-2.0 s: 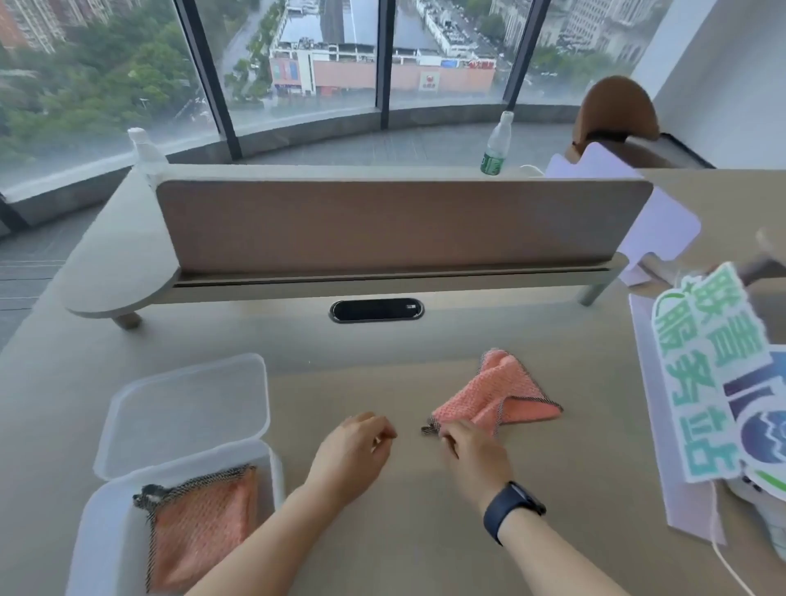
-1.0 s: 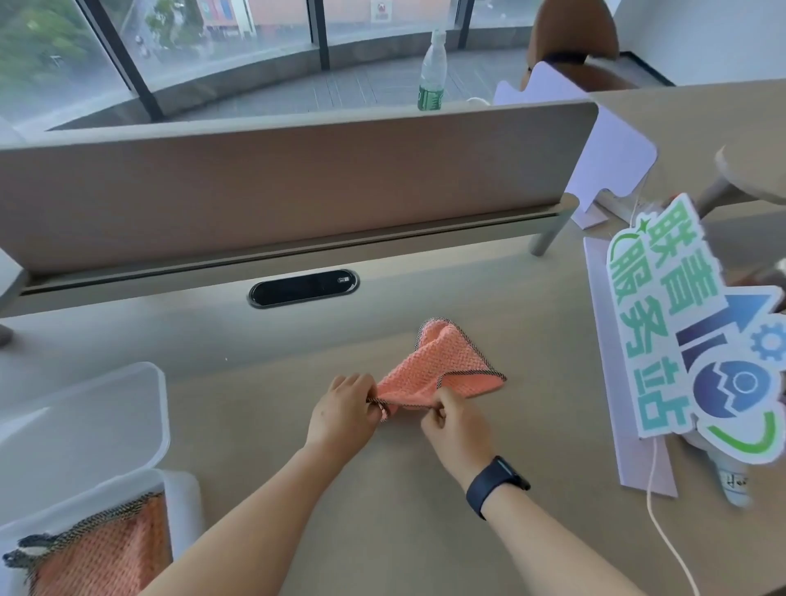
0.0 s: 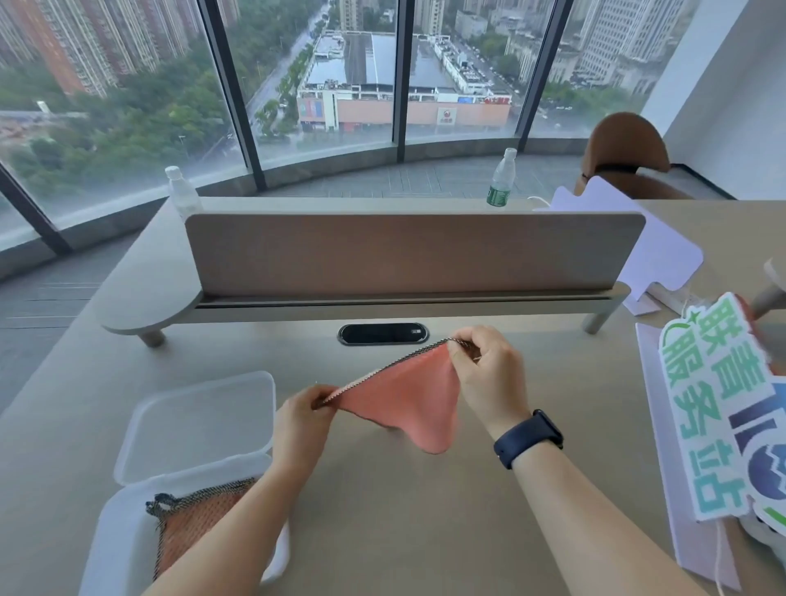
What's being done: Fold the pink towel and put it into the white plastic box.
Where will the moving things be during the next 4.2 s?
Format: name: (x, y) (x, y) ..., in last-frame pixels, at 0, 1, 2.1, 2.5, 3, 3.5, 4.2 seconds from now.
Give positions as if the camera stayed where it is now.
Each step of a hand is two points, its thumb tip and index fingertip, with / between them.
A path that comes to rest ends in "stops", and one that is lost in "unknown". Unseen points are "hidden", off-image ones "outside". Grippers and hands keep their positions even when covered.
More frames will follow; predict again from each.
pink towel with dark trim: (409, 393) (409, 474) (406, 457) (407, 459) (396, 451) stops
left hand: (335, 404)/(347, 398) (342, 496)/(329, 503) (344, 420)/(337, 412) (358, 468)/(373, 453) (371, 515)/(354, 492) (378, 526)/(371, 521) (383, 546)/(379, 514)
right hand: (456, 344)/(452, 348) (475, 486)/(473, 490) (458, 430)/(462, 425) (429, 477)/(429, 472) (410, 455)/(414, 434) (425, 481)/(407, 474) (416, 526)/(411, 518)

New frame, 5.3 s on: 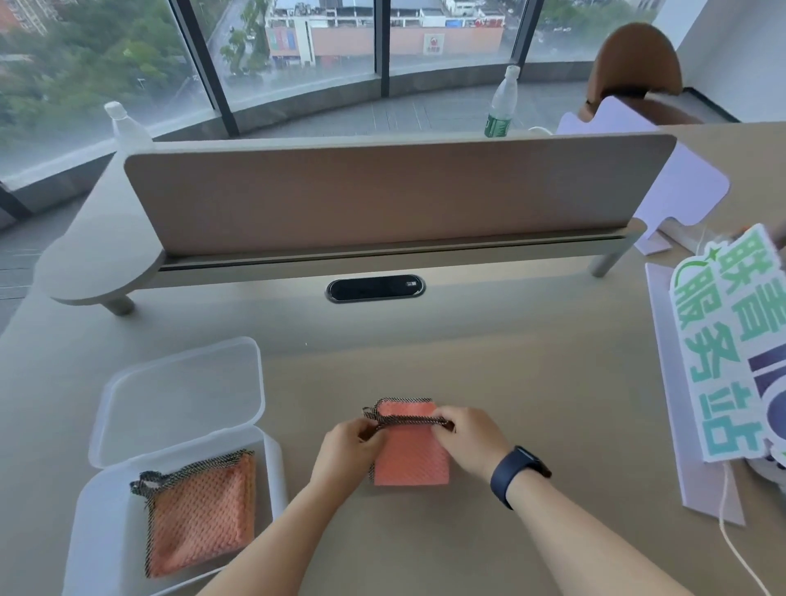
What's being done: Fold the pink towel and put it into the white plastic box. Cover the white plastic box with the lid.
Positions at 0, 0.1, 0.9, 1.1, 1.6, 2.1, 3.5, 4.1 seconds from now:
pink towel with dark trim: (410, 445) (409, 443) (407, 438) (407, 442) (357, 437) (193, 488) (195, 518) (195, 518)
left hand: (383, 432)/(377, 448) (382, 423)/(375, 438) (386, 418)/(368, 421) (386, 416)/(375, 430) (331, 429)/(319, 407) (149, 477)/(138, 464) (109, 497)/(114, 476) (92, 453)/(105, 444)
right hand: (434, 426)/(422, 421) (432, 418)/(422, 412) (428, 415)/(434, 419) (430, 421)/(438, 431) (382, 421)/(388, 416) (226, 456)/(227, 439) (244, 430)/(239, 431) (261, 406)/(268, 427)

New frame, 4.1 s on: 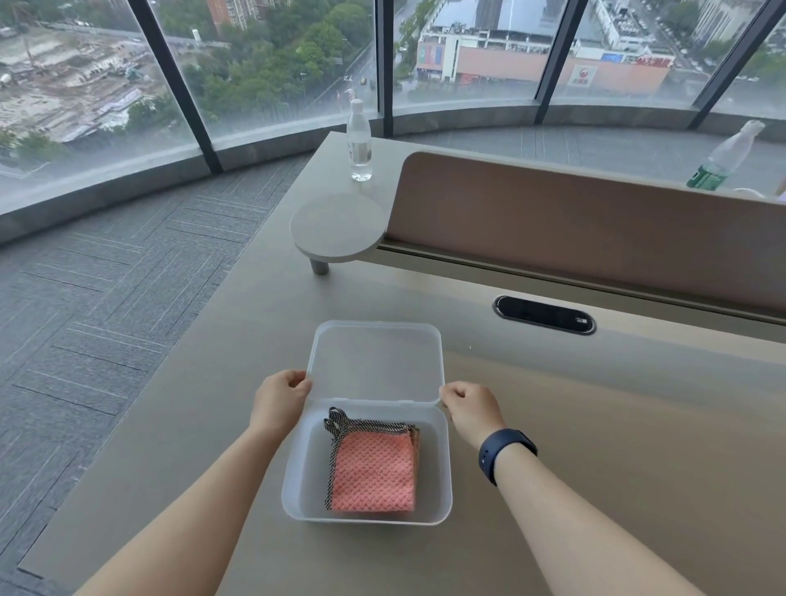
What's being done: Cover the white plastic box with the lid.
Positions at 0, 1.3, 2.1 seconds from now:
translucent white plastic box lid: (376, 361) (367, 411) (370, 460)
left hand: (307, 382)/(313, 378) (267, 402)/(290, 404) (295, 469)/(298, 441)
right hand: (445, 392)/(449, 413) (466, 396)/(451, 431) (448, 473)/(430, 450)

